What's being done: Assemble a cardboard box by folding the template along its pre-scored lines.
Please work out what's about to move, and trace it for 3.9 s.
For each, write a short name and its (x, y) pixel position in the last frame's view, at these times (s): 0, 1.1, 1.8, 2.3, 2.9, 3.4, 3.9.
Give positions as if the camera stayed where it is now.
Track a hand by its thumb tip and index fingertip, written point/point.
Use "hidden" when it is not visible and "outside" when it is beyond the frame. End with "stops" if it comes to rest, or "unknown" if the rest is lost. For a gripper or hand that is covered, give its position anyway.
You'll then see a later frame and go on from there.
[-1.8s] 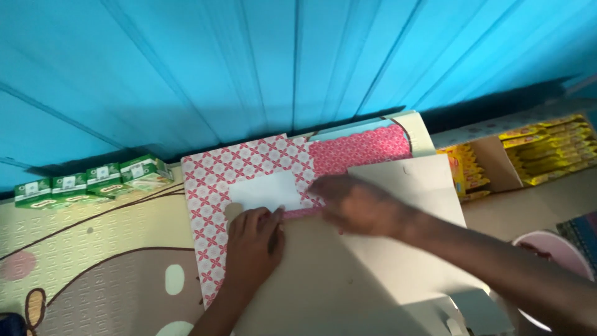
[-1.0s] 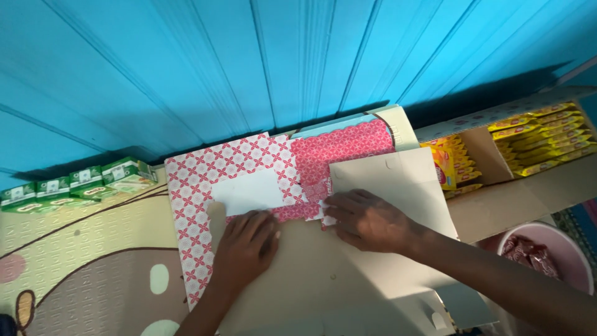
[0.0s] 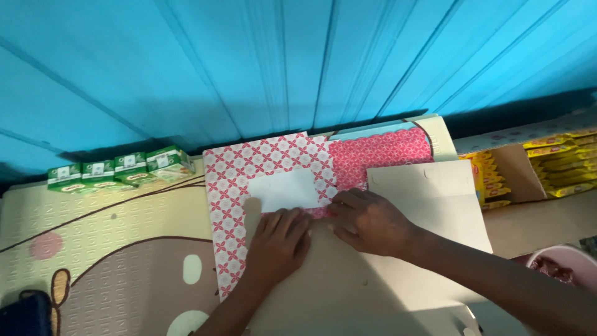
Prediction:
left hand: (307, 231)/(309, 217) (309, 227)/(302, 215) (308, 228)/(301, 215) (307, 229)/(300, 203) (296, 224)/(298, 214) (305, 222)/(309, 214) (308, 215)/(310, 217)
right hand: (333, 227)/(328, 213) (354, 230)/(345, 210) (337, 241)/(333, 212) (318, 243)/(321, 218) (404, 182)/(399, 155) (368, 222)/(368, 201) (358, 219)/(351, 210)

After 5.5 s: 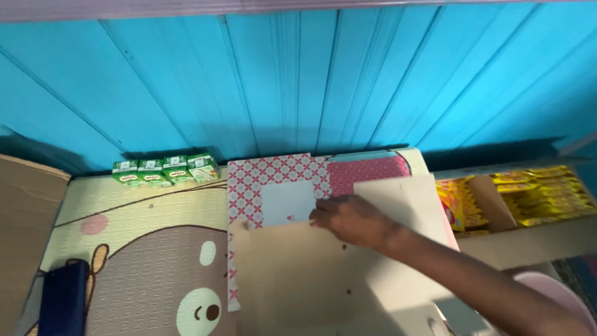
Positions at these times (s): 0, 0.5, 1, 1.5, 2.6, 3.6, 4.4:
cardboard box template, plain inside and pink outside: (345, 265) (295, 139) (334, 225) (302, 237) (294, 229) (299, 228) (300, 225)
right hand: (318, 223)/(318, 220) (451, 120)/(481, 148) (423, 233)/(410, 224) (367, 271)/(361, 279) (326, 255)/(319, 248) (323, 283)/(315, 278) (319, 285)/(309, 278)

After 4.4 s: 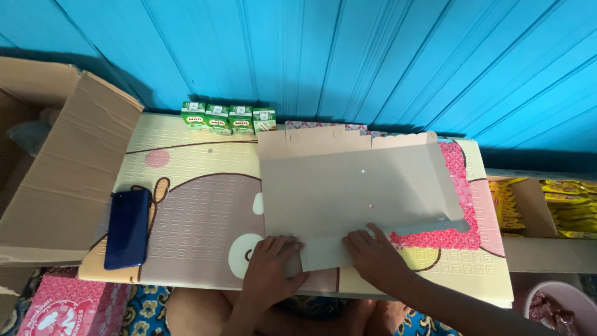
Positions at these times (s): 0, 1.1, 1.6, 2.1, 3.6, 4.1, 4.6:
dark blue smartphone: (128, 229) (128, 229) (128, 229) (128, 229) outside outside outside
right hand: (357, 250)/(348, 241) (347, 253)/(331, 244) (336, 247)/(328, 241) (334, 256)/(326, 247) (339, 262)/(324, 245) stops

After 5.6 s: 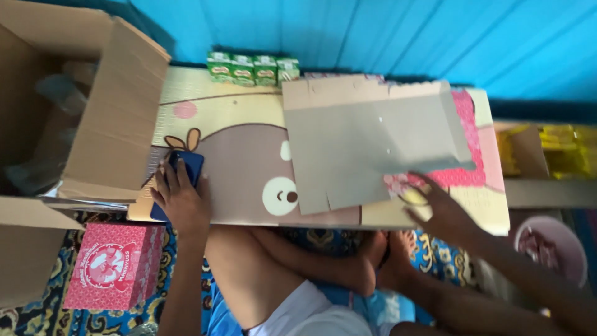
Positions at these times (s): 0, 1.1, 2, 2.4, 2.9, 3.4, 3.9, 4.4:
left hand: (207, 177)/(181, 161) (294, 275)/(293, 263) (325, 199)/(322, 184) (322, 196)/(322, 178) stops
right hand: (404, 208)/(402, 176) (403, 224)/(393, 216) (352, 212)/(344, 191) (351, 207)/(344, 190) (342, 207)/(334, 190) (340, 199)/(331, 185) (344, 200)/(333, 188) (354, 200)/(344, 189)

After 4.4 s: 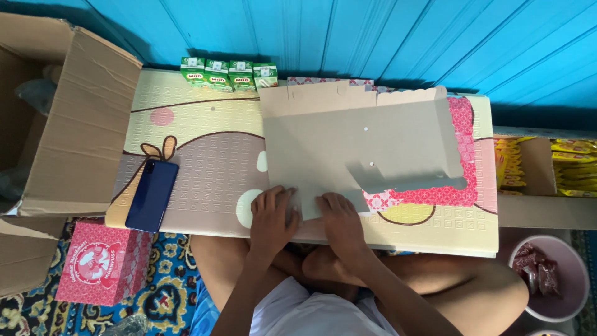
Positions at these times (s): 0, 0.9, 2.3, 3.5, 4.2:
left hand: (294, 209)/(294, 192) (295, 209)/(294, 191) (294, 212)/(296, 192) (313, 224)/(308, 188) (314, 226)/(309, 188)
right hand: (329, 213)/(318, 202) (349, 217)/(335, 201) (362, 212)/(350, 199) (337, 219)/(329, 203) (322, 221)/(313, 206)

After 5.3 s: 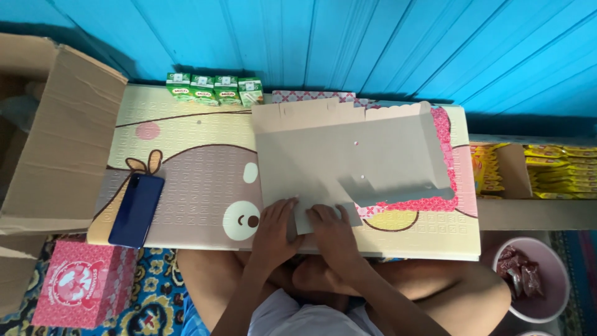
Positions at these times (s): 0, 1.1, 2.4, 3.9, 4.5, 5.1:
right hand: (319, 227)/(310, 213) (346, 227)/(336, 213) (336, 226)/(326, 215) (310, 229)/(302, 213) (310, 229)/(304, 215) (333, 225)/(320, 213)

